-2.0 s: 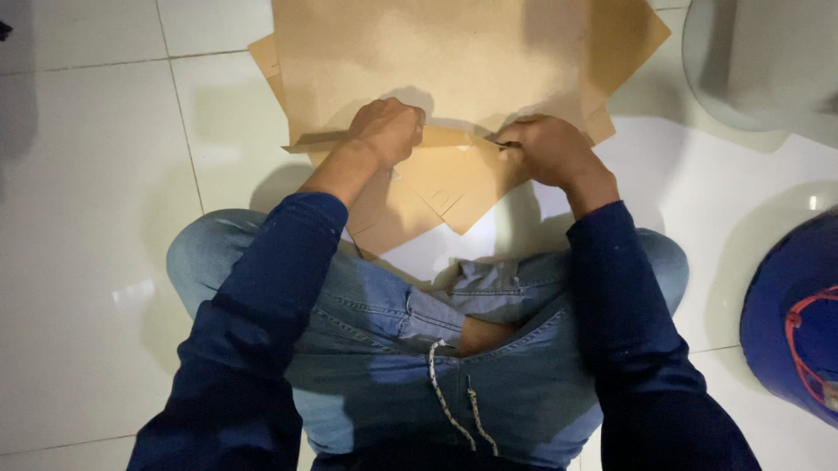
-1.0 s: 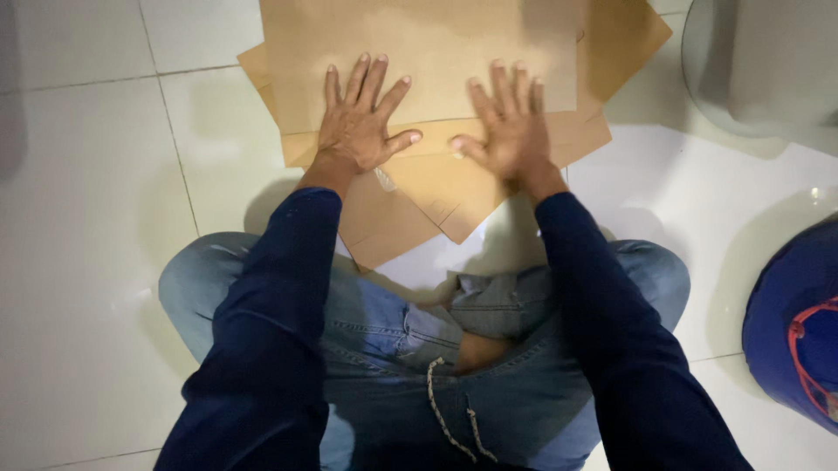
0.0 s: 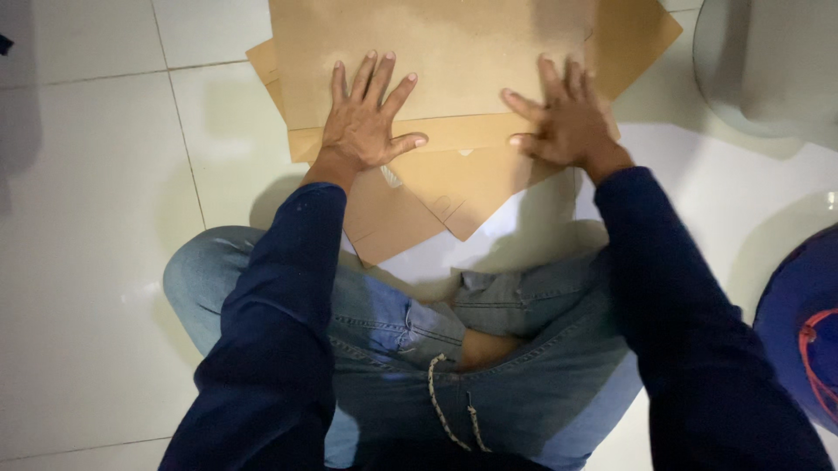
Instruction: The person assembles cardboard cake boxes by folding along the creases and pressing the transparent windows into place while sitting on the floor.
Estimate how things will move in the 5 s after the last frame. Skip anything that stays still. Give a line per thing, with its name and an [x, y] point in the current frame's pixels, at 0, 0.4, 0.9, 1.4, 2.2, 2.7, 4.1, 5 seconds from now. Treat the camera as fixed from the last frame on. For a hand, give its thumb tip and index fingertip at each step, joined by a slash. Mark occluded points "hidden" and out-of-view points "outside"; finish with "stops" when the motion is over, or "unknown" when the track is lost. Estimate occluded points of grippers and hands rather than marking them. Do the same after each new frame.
left hand: [425, 140]/[413, 76] [431, 149]/[411, 76] [432, 148]/[412, 75] [432, 149]/[412, 76] [436, 144]/[418, 73] [429, 138]/[431, 86] [418, 149]/[434, 75] [311, 174]/[350, 99]
right hand: [515, 144]/[506, 95] [543, 138]/[543, 86] [461, 245]/[426, 196] [457, 211]/[471, 203] [437, 206]/[417, 190] [443, 203]/[427, 198] [483, 138]/[507, 130] [483, 137]/[505, 131]

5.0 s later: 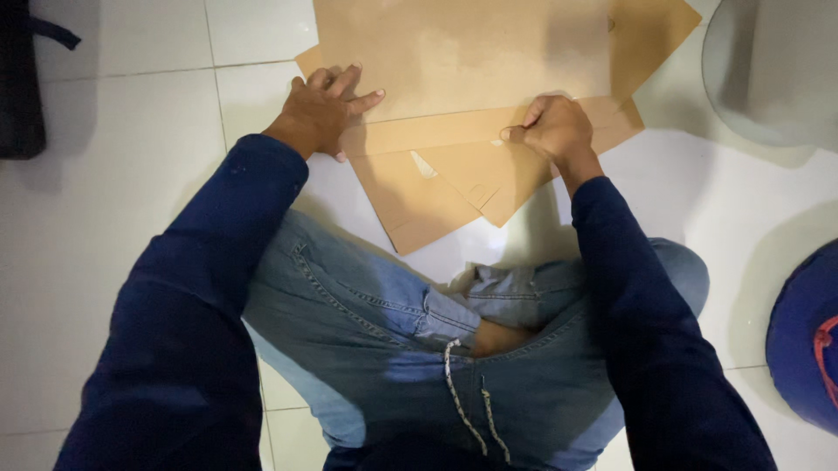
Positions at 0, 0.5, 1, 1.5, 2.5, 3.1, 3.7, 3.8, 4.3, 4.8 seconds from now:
brown cardboard cake box blank with clear window: [462, 63] [461, 58] [457, 47] [458, 49] [459, 4] [462, 20] [465, 83] [453, 96] [477, 109] [443, 79]
left hand: [339, 163]/[380, 95] [337, 164]/[381, 94] [334, 166]/[380, 93] [337, 163]/[379, 92] [380, 155]/[394, 110] [449, 195]/[471, 180] [422, 271]/[419, 274] [398, 298]/[405, 306] [272, 217]/[283, 212] [199, 135]/[225, 124]
right hand: [503, 135]/[524, 130] [440, 142]/[453, 133] [370, 152]/[386, 145] [475, 142]/[495, 124] [584, 130]/[602, 93] [480, 209]/[475, 198] [592, 59]/[627, 62] [619, 60]/[626, 63] [644, 165]/[652, 171] [521, 191]/[526, 212]

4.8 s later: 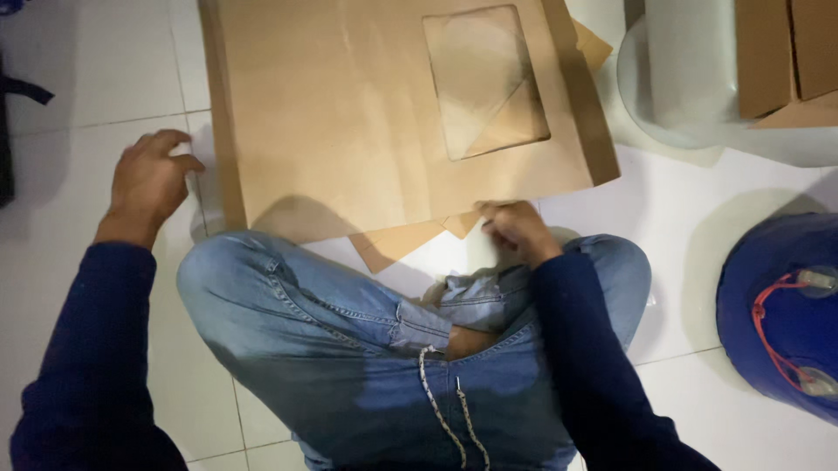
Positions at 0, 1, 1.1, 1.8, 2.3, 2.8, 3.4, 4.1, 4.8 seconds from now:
brown cardboard cake box blank with clear window: [399, 111] [362, 137] [358, 129] [354, 151] [351, 152] [348, 156] stops
left hand: [176, 176]/[201, 165] [292, 155]/[285, 125] [363, 191]/[367, 168] [405, 228]/[405, 218] [406, 202]/[402, 201] [405, 206]/[408, 156] [418, 220]/[417, 153] [368, 203]/[415, 161] [373, 206]/[413, 164]
right hand: [478, 203]/[486, 222] [456, 257]/[440, 212] [455, 259]/[438, 217] [448, 232]/[446, 223] [480, 204]/[481, 201] [473, 205]/[495, 185] [440, 219]/[454, 187] [468, 212]/[463, 187] [416, 216]/[418, 185]

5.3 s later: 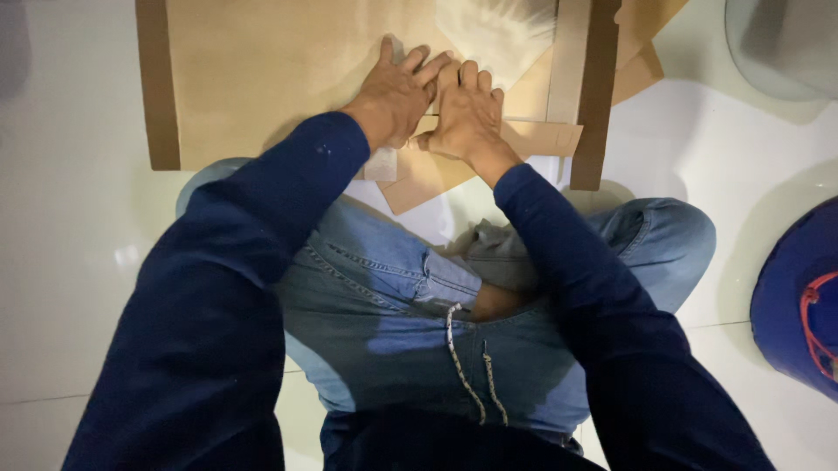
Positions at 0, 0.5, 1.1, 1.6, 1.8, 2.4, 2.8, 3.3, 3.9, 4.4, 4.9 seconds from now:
brown cardboard cake box blank with clear window: [373, 68] [376, 66] [371, 67] [369, 67] [373, 68] [371, 65] [373, 66] [379, 56] [382, 36] [322, 38] [324, 50]
left hand: [403, 145]/[436, 88] [402, 132]/[451, 74] [398, 128]/[452, 74] [395, 140]/[452, 73] [399, 137]/[453, 73] [395, 139]/[451, 73] [400, 144]/[441, 86] [404, 145]/[452, 75] [438, 142]/[429, 140] [383, 107]/[376, 110] [450, 115]/[446, 113]
right hand: [415, 151]/[447, 66] [499, 154]/[531, 84] [566, 159]/[587, 91] [563, 156]/[586, 109] [536, 150]/[554, 113] [479, 156]/[493, 104] [427, 155]/[447, 83] [421, 156]/[446, 101] [590, 95]/[608, 68] [538, 89]/[560, 39] [529, 179]/[524, 128]

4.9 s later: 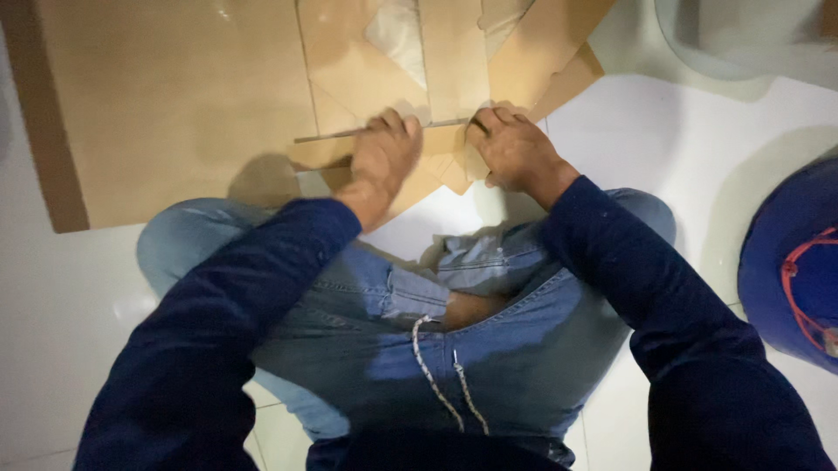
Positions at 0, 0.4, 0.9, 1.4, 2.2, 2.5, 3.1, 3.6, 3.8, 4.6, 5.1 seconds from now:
brown cardboard cake box blank with clear window: [268, 89] [269, 91] [275, 94] [275, 98] [275, 97] [273, 93] [269, 84] [282, 87] [299, 84] [379, 65] [387, 85]
left hand: [402, 134]/[397, 132] [429, 180]/[446, 146] [447, 198]/[463, 140] [450, 208]/[463, 140] [450, 214]/[462, 139] [448, 216]/[462, 139] [424, 131]/[430, 107] [445, 166]/[483, 120] [456, 148]/[489, 113] [446, 147]/[441, 146] [370, 153]/[370, 141]
right hand: [487, 185]/[474, 137] [483, 136]/[479, 134] [475, 122]/[493, 118] [472, 123]/[494, 115] [494, 136]/[501, 122] [495, 134]/[505, 115] [467, 107]/[490, 98] [487, 93]/[497, 80] [513, 76]/[532, 66] [532, 57]/[537, 70] [420, 204]/[410, 161]

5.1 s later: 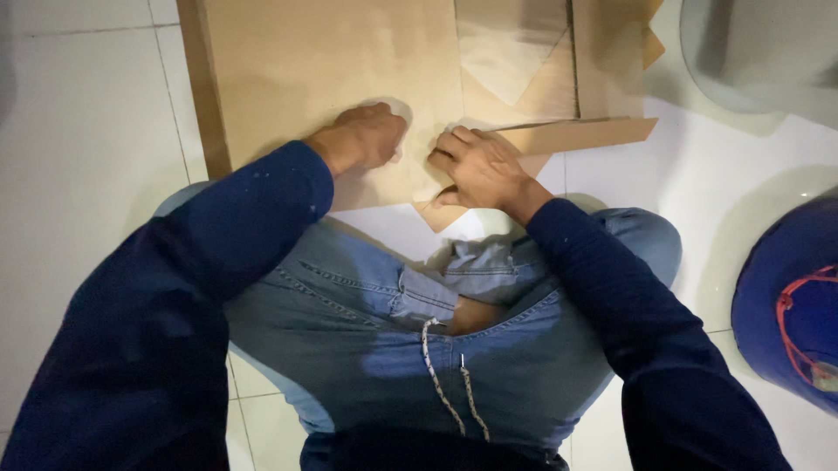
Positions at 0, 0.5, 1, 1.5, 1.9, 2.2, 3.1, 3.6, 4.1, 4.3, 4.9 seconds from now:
brown cardboard cake box blank with clear window: [419, 85] [419, 94] [414, 93] [413, 84] [413, 83] [412, 81] [412, 81] [411, 84] [412, 83] [413, 82] [404, 63]
left hand: [393, 150]/[394, 138] [399, 154]/[398, 138] [422, 195]/[425, 166] [430, 195]/[438, 131] [425, 169]/[436, 150] [418, 137]/[422, 134] [409, 124]/[400, 118] [415, 128]/[401, 118] [411, 129]/[403, 117] [409, 127]/[401, 100] [401, 120]/[394, 86]
right hand: [440, 205]/[435, 162] [421, 196]/[432, 184] [421, 181]/[437, 176] [459, 136]/[453, 131] [461, 140]/[460, 133] [460, 145]/[446, 123] [426, 147]/[454, 132] [421, 150]/[453, 128] [429, 150]/[453, 118] [441, 146]/[455, 117] [585, 53]/[624, 39]

